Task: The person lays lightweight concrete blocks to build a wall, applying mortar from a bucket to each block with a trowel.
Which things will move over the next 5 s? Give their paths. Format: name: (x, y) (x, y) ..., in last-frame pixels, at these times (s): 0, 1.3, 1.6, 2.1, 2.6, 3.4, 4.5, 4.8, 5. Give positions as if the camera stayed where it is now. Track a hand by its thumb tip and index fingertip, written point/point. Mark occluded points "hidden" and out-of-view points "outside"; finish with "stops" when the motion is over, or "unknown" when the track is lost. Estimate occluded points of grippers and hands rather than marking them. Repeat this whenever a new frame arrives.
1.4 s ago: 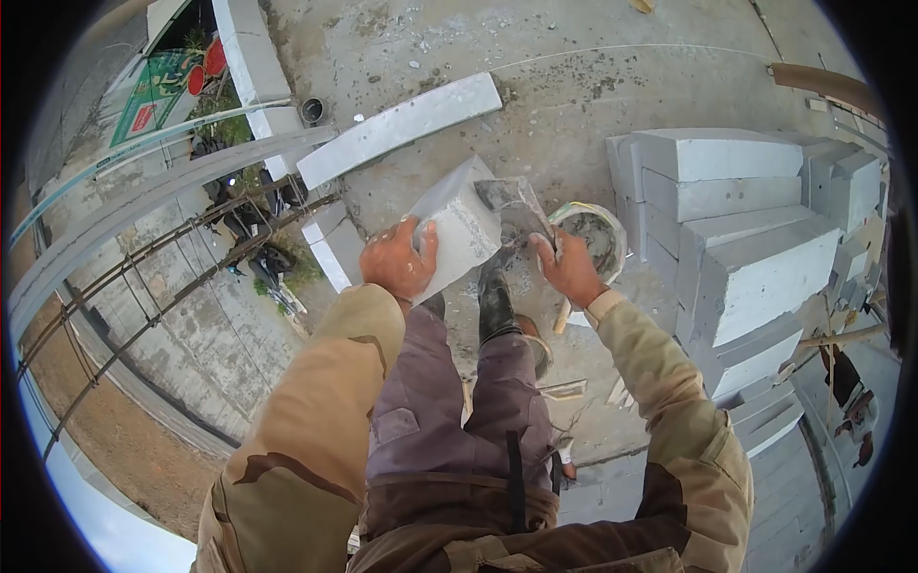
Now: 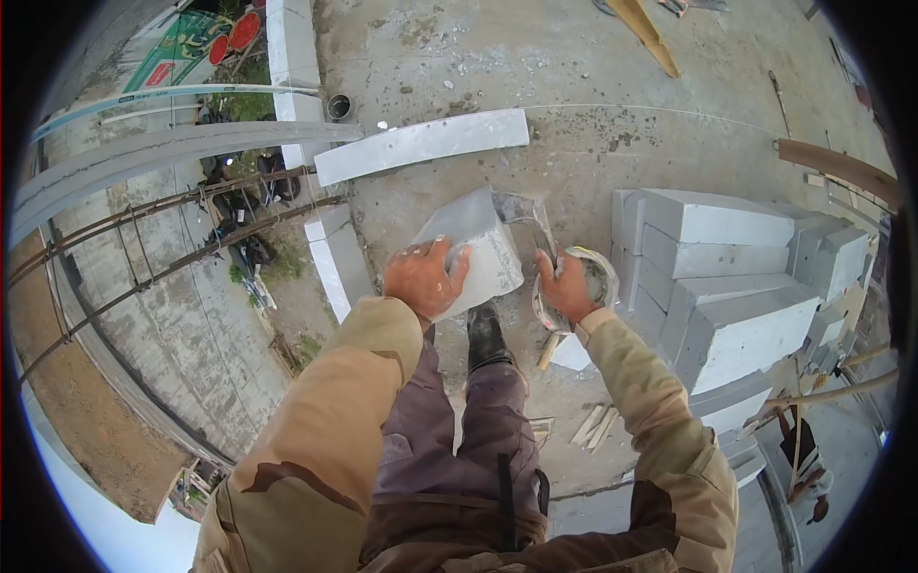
long pale grey concrete block: (466, 246) (507, 242) (509, 232) (514, 207) (525, 196) (517, 219) (608, 167) (628, 156) (596, 166)
L-shaped metal adhesive spreader: (535, 215) (578, 223) (610, 199) (595, 196) stops
left hand: (465, 254)/(449, 245) (462, 255)/(446, 239) (466, 262)/(451, 235) (499, 216)/(479, 197) (520, 207)/(504, 188) (496, 251)/(484, 219) (671, 134)/(653, 134) (520, 169)/(511, 171) (465, 190)/(465, 209)
right hand: (540, 254)/(546, 256) (559, 226)/(555, 239) (578, 212)/(586, 213) (538, 159)/(555, 142) (628, 122)/(648, 127) (554, 234)/(550, 228) (645, 154)/(658, 166) (621, 152)/(650, 149) (585, 170)/(617, 153)

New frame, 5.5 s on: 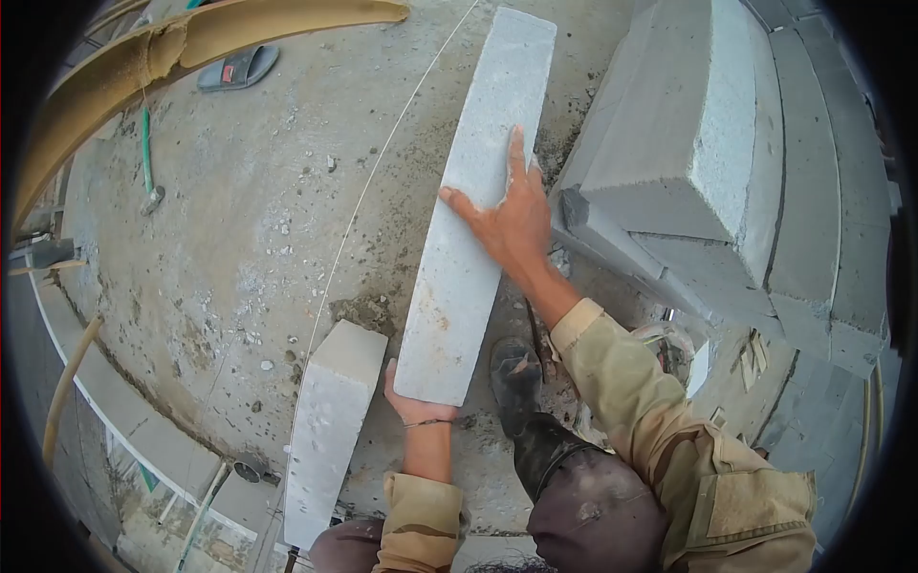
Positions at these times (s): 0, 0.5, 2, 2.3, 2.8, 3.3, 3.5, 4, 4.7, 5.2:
long pale grey concrete block: (473, 201) (452, 175) (428, 180) (428, 169) (434, 184) (444, 191) (440, 188) (468, 207) (482, 372) (494, 426)
left hand: (401, 357)/(422, 329) (381, 308)/(389, 277) (390, 328)/(331, 322) (424, 307)/(334, 296) (434, 327)/(346, 315) (457, 393)/(421, 360) (378, 367)/(329, 320) (448, 343)/(389, 262) (495, 477)/(435, 438) (544, 394)/(487, 320)
right hand: (447, 198)/(527, 132) (439, 123)/(522, 83) (504, 56)/(566, 63) (526, 16)/(525, 11) outside outside outside (512, 26)/(534, 27) (476, 170)/(494, 124) (551, 317)/(571, 254)

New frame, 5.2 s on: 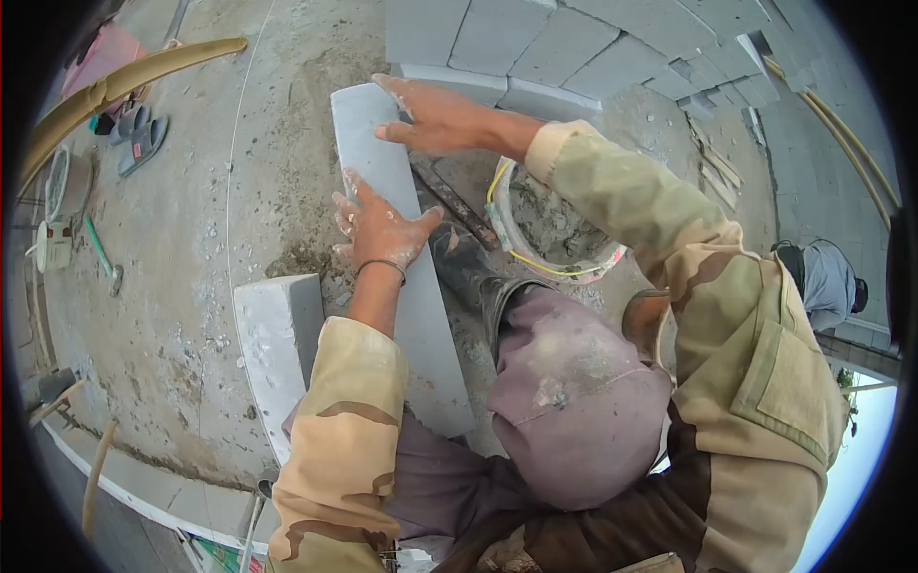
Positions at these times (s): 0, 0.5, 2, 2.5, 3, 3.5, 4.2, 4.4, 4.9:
long pale grey concrete block: (406, 272) (403, 257) (410, 269) (413, 270) (394, 252) (367, 232) (365, 237) stops
pointed trowel with wooden handle: hidden (617, 219) (671, 371) (716, 338) (450, 108) (270, 196) (286, 169) (291, 183) (294, 191)
left hand: (437, 217)/(345, 174) (425, 214)/(358, 156) (420, 210)/(354, 159) (426, 215)/(359, 165) (441, 253)/(415, 206) (440, 248)/(419, 217) (433, 239)/(421, 229) stops
right hand: (379, 131)/(374, 84) (651, 274)/(654, 254) (678, 369)/(671, 380) (712, 384)/(704, 389) (533, 119)/(549, 133) (297, 163)/(282, 154) (293, 145)/(288, 126) (288, 147)/(285, 130) (291, 158)/(281, 144)

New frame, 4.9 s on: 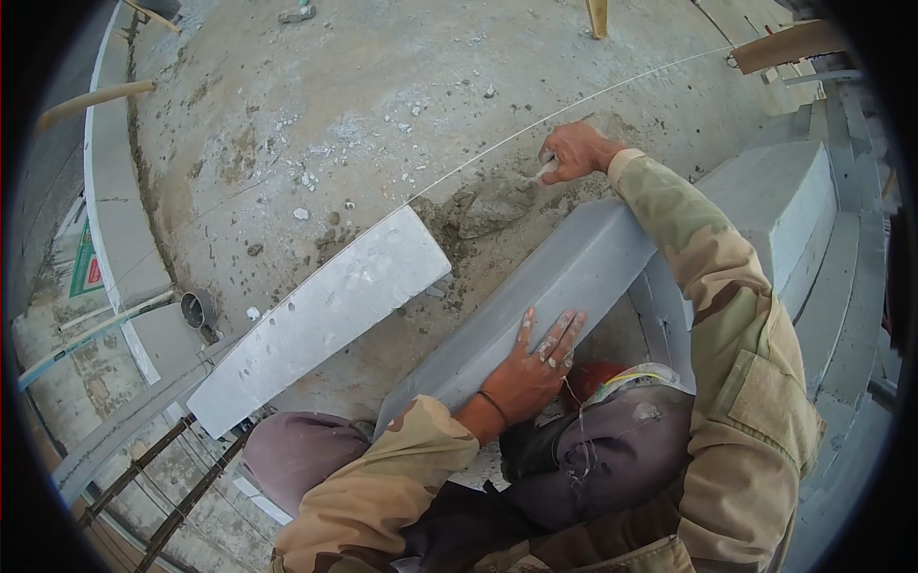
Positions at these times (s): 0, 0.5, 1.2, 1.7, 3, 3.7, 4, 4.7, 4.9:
long pale grey concrete block: (522, 308) (523, 307) (523, 307) (523, 305) (523, 312) (507, 315) (507, 312) (536, 300) (541, 309)
pointed trowel with wooden handle: (516, 192) (517, 174) (529, 163) (532, 164) (504, 201) (463, 167) (497, 156) (528, 150) (532, 140)
right hand: (550, 176)/(552, 152) (551, 165)/(560, 148) (578, 161)/(569, 150) (588, 157)/(572, 149) (546, 196)/(547, 193) (508, 157)/(495, 152) (546, 149)/(531, 142) (575, 144)/(563, 138) (575, 133)/(567, 127)

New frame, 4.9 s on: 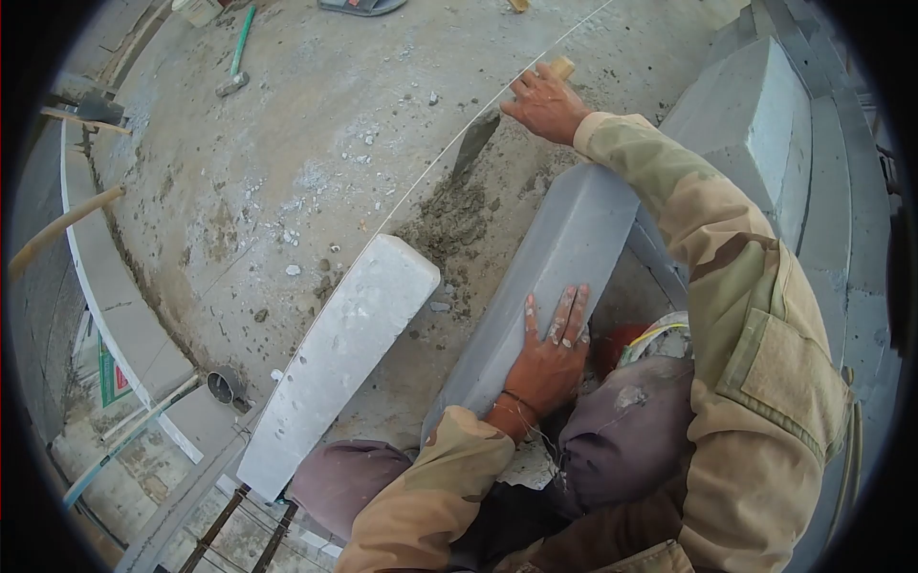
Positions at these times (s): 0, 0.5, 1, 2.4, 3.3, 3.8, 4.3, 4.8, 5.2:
long pale grey concrete block: (542, 294) (543, 335) (544, 344) (548, 338) (541, 332) (526, 298) (511, 317) (549, 251) (519, 301)
pointed trowel with wooden handle: (483, 132) (694, 328) (706, 383) (695, 384) (654, 267) (495, 137) (517, 133) (525, 123) (531, 128)
left hand: (582, 353)/(583, 332) (568, 361)/(578, 340) (566, 362)/(577, 340) (566, 367)/(579, 340) (566, 371)/(569, 348) (579, 357)/(572, 348) (579, 340)/(577, 322) (571, 341)/(583, 301) (580, 343)/(597, 311)
right hand: (522, 110)/(513, 107) (719, 392)/(734, 361) (710, 414)/(716, 413) (681, 417)/(689, 416) (693, 317)/(699, 288) (549, 125)/(518, 121) (572, 123)/(543, 119) (579, 113)/(551, 107) (565, 117)/(560, 101)

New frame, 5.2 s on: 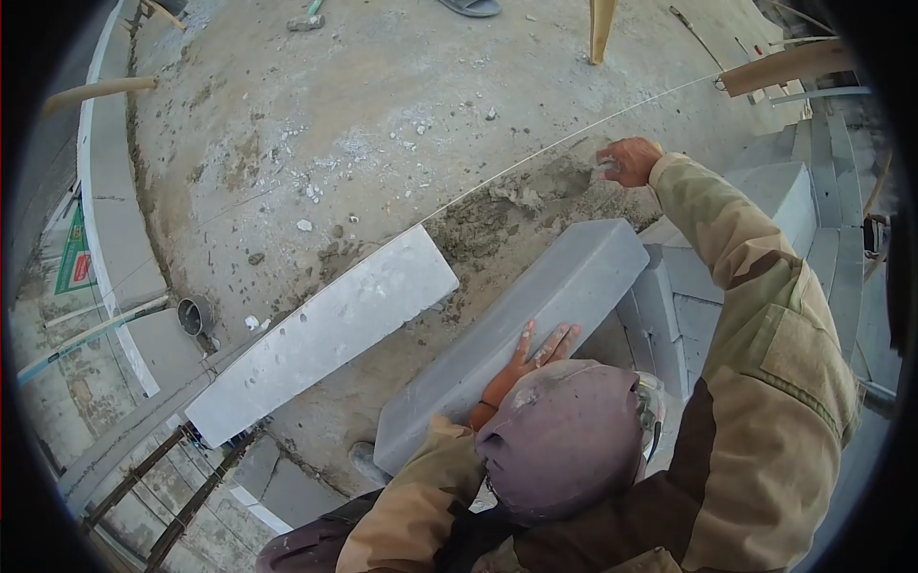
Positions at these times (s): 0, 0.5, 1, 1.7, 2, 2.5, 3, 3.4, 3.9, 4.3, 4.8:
long pale grey concrete block: (516, 322) (511, 332) (513, 330) (505, 338) (503, 343) (499, 345) (498, 349) (504, 342) stops
pointed trowel with wooden handle: (571, 176) (533, 189) (571, 173) (551, 176) (542, 184) (548, 172) (518, 209) (554, 191) (510, 196) (551, 191) (508, 245)
right hand: (604, 178)/(603, 162) (559, 183)/(570, 173) (602, 169)/(617, 164) (581, 179)/(580, 163) (590, 179)/(578, 171) (596, 184)/(583, 165) (545, 215)/(548, 212) (584, 182)/(593, 176) (538, 192)/(558, 189) (577, 185)/(588, 180) (540, 227)/(543, 216)

